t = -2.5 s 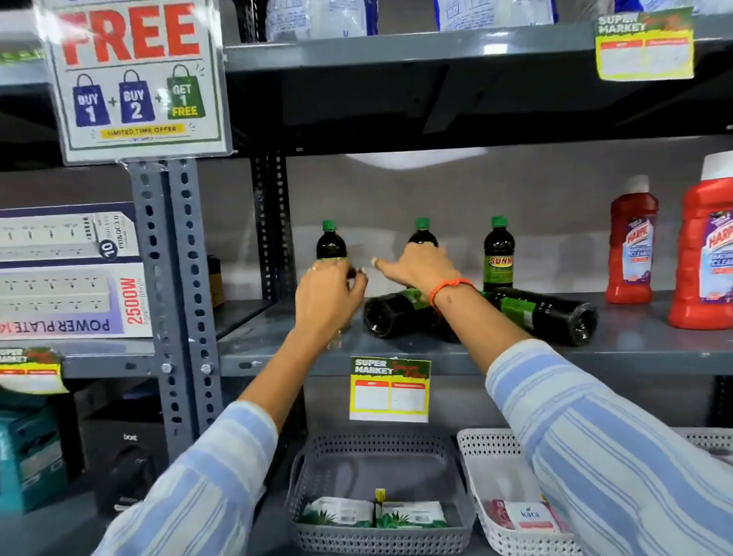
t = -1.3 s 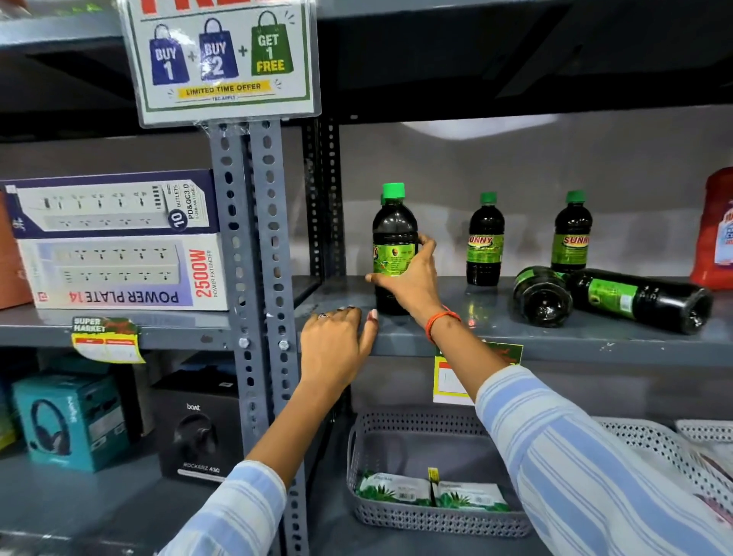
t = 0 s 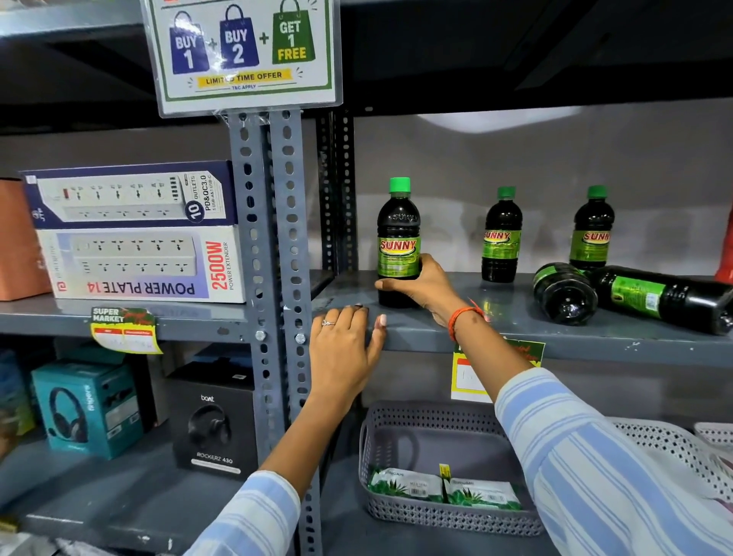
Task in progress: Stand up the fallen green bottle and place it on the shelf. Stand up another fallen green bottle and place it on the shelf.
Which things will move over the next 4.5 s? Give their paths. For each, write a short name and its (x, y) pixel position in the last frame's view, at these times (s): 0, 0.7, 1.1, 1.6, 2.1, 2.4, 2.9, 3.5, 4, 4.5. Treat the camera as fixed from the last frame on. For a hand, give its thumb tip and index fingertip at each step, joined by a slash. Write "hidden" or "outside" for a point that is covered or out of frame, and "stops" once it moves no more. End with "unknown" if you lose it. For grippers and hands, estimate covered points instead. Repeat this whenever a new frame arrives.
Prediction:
dark Sunny bottle with green cap: (562, 292) (562, 292) (562, 292) (583, 298) (565, 249) (548, 249) (541, 246) (533, 247) (538, 248) (553, 254)
left hand: (377, 316)/(359, 319) (382, 317)/(361, 303) (468, 323)/(456, 284) (516, 308)/(474, 319) (515, 311)/(479, 333) (513, 311)/(480, 335) stops
right hand: (376, 287)/(399, 261) (406, 245)/(420, 248) (519, 242)/(536, 237) (541, 281)/(561, 289) (518, 262)/(598, 212) (505, 274)/(560, 232) (506, 282)/(541, 249) (518, 289)/(531, 262) (521, 296)/(523, 270) (555, 261)/(545, 257)

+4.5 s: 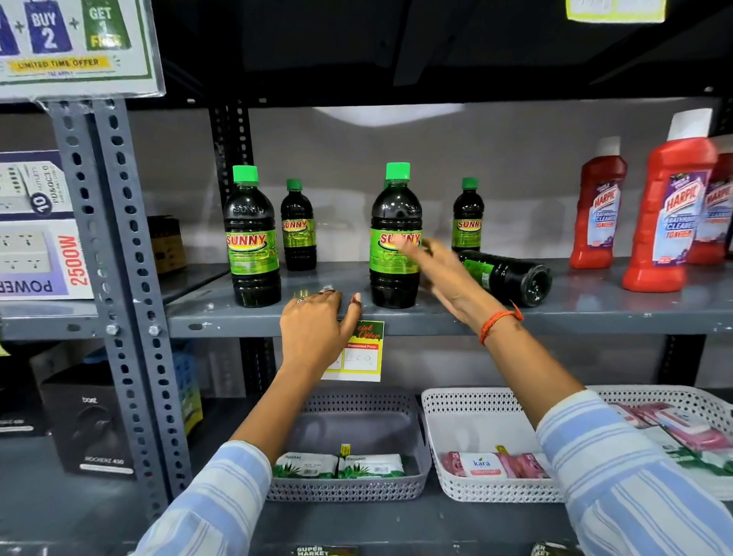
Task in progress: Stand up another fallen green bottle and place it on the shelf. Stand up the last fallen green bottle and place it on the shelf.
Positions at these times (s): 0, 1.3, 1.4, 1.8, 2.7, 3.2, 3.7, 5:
dark Sunny bottle with green cap: (504, 276) (497, 236) (494, 235) (493, 235) (493, 235) (510, 237) (515, 238) (535, 238)
left hand: (355, 294)/(335, 320) (355, 294)/(335, 318) (355, 294)/(334, 319) (355, 294)/(335, 318) (353, 296)/(335, 319) (353, 295)/(334, 316) (358, 288)/(343, 297) (538, 288)/(506, 280)
right hand: (390, 246)/(396, 244) (466, 269)/(502, 252) (472, 271)/(498, 253) (461, 264)/(502, 253) (464, 270)/(493, 255) (484, 280)/(498, 263) (488, 283)/(509, 262) (553, 240)/(530, 250)

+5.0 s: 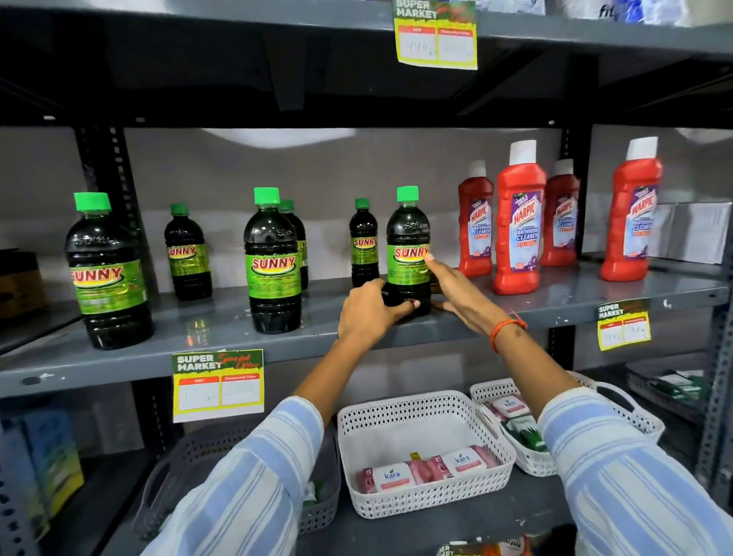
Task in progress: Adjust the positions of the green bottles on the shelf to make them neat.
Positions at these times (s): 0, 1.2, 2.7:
left hand: (415, 300)/(390, 294) (297, 297)/(272, 285) (141, 308)/(61, 284)
right hand: (423, 255)/(410, 265) (297, 262)/(293, 268) (158, 285)/(168, 286)

